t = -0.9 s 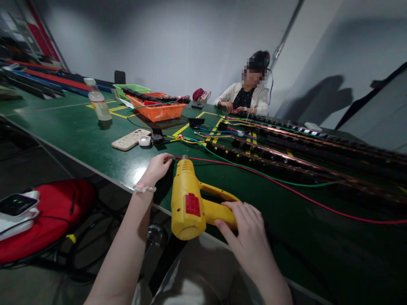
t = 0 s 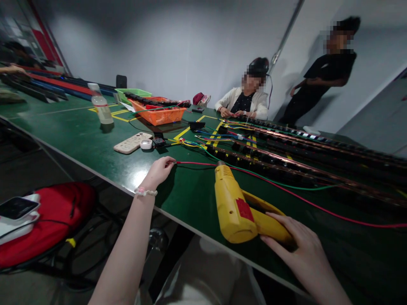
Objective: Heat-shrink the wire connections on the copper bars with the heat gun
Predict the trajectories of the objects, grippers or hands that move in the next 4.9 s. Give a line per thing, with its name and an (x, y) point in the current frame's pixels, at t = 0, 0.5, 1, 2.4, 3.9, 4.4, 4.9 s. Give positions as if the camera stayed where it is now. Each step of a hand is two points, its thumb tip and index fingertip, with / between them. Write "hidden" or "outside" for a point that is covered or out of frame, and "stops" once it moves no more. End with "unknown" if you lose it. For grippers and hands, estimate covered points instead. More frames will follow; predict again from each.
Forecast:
yellow heat gun: (238, 208) (236, 207) (192, 207) (243, 208) (269, 233) (299, 255) (295, 264)
red wire: (287, 191) (293, 193) (296, 195) (295, 195) (288, 191) stops
green wire: (264, 178) (264, 178) (264, 178) (264, 178) (262, 177) (261, 187) (267, 183)
left hand: (173, 163)/(176, 162) (174, 164)/(176, 162) (175, 164)/(177, 163) (174, 164)/(176, 166) (188, 160)/(176, 163) (183, 178)/(181, 181) (186, 174)/(186, 176)
right hand: (263, 234)/(267, 216) (254, 235)/(267, 221) (218, 228)/(224, 212) (265, 234)/(274, 219) (315, 242)/(304, 242) (352, 264)/(339, 261) (345, 265)/(335, 270)

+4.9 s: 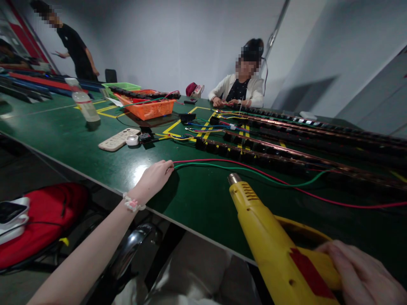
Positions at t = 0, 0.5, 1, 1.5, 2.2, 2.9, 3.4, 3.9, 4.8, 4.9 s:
yellow heat gun: (281, 250) (251, 237) (228, 225) (215, 221) (183, 213) (235, 211) (248, 218) (246, 217) (192, 211) (184, 210)
red wire: (287, 185) (287, 185) (287, 185) (287, 185) (287, 185) (287, 185) (287, 185) (266, 179) (263, 176) (263, 176)
green wire: (253, 172) (251, 186) (243, 180) (238, 196) (235, 180) (238, 181) (234, 184) (218, 187) stops
left hand: (172, 168)/(174, 170) (170, 176)/(176, 168) (155, 168)/(157, 169) (169, 164)/(171, 167) (164, 160)/(164, 168) (163, 163)/(166, 171) (163, 166)/(159, 176) (164, 164)/(163, 173) (164, 164)/(166, 162) (163, 163)/(167, 162)
right hand: (329, 249)/(319, 254) (295, 236)/(282, 233) (256, 228)/(248, 221) (242, 222)/(235, 217) (209, 230)/(203, 208) (259, 235)/(256, 208) (274, 249)/(272, 221) (272, 248)/(270, 218) (212, 234)/(213, 209) (206, 231)/(206, 208)

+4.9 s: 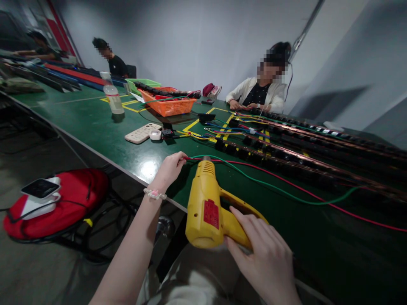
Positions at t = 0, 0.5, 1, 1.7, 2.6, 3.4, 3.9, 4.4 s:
yellow heat gun: (209, 208) (197, 211) (233, 214) (263, 225) (204, 202) (203, 210) (239, 214) (266, 233)
left hand: (185, 161)/(189, 160) (179, 157)/(184, 158) (182, 157)/(185, 159) (185, 162)/(189, 161) (180, 162)/(186, 161) (177, 157)/(182, 157) (183, 160)/(186, 160) (182, 158)/(182, 162)
right hand: (231, 233)/(232, 209) (219, 229)/(218, 206) (256, 237)/(255, 212) (289, 261)/(289, 231) (223, 223)/(225, 206) (227, 227)/(224, 207) (261, 236)/(259, 211) (296, 267)/(293, 235)

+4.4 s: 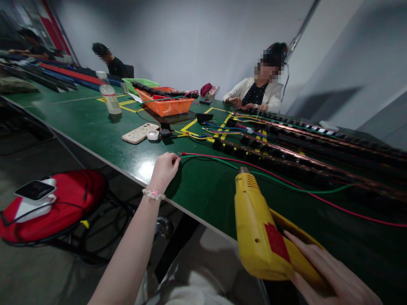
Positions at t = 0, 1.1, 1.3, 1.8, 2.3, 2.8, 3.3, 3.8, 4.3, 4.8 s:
yellow heat gun: (264, 230) (205, 202) (200, 203) (204, 203) (221, 197) (256, 211) (261, 212) (224, 196) (197, 199) (196, 204)
left hand: (180, 158)/(180, 161) (185, 163)/(189, 161) (182, 161)/(188, 158) (182, 160)/(188, 158) (181, 160)/(188, 157) (183, 161)/(186, 160) (183, 159)/(185, 160) (184, 160)/(187, 161) (180, 159)/(186, 157) (179, 157)/(185, 155)
right hand: (292, 264)/(290, 232) (224, 224)/(227, 204) (218, 223)/(221, 204) (225, 222)/(227, 204) (238, 218)/(246, 206) (291, 232)/(286, 226) (298, 237)/(290, 231) (253, 211)/(252, 217) (227, 206)/(227, 214) (226, 210)/(225, 213)

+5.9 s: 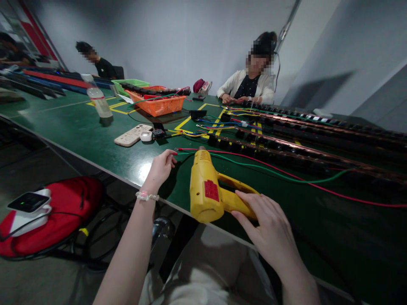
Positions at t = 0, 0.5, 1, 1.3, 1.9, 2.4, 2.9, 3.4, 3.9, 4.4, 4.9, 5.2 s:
yellow heat gun: (209, 189) (248, 195) (253, 197) (253, 198) (241, 198) (218, 193) (193, 192) (191, 193) (200, 193) (234, 192) (255, 197) (255, 196)
right hand: (235, 211)/(236, 194) (276, 231)/(278, 207) (277, 231)/(284, 210) (276, 231)/(285, 210) (263, 235)/(271, 209) (240, 226)/(246, 200) (216, 218)/(219, 193) (214, 220)/(217, 194) (223, 220)/(226, 195) (257, 223)/(260, 198) (280, 233)/(284, 206) (279, 232)/(284, 207)

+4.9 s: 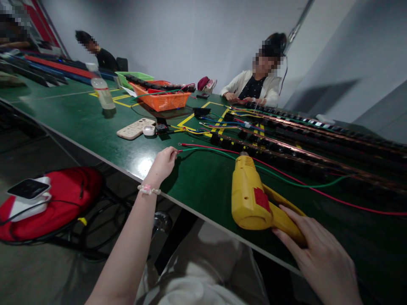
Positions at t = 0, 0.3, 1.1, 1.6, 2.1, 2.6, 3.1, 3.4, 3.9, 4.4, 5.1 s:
yellow heat gun: (254, 197) (254, 196) (213, 189) (189, 186) (188, 186) (187, 185) (188, 184) (189, 185) (229, 189) (265, 203) (240, 193)
right hand: (278, 232)/(283, 207) (277, 232)/(283, 207) (233, 215)/(239, 196) (209, 210)/(215, 190) (204, 209)/(213, 188) (203, 208)/(211, 189) (204, 208)/(213, 193) (205, 209)/(214, 192) (243, 213)/(252, 199) (280, 231)/(292, 221) (247, 219)/(267, 221)

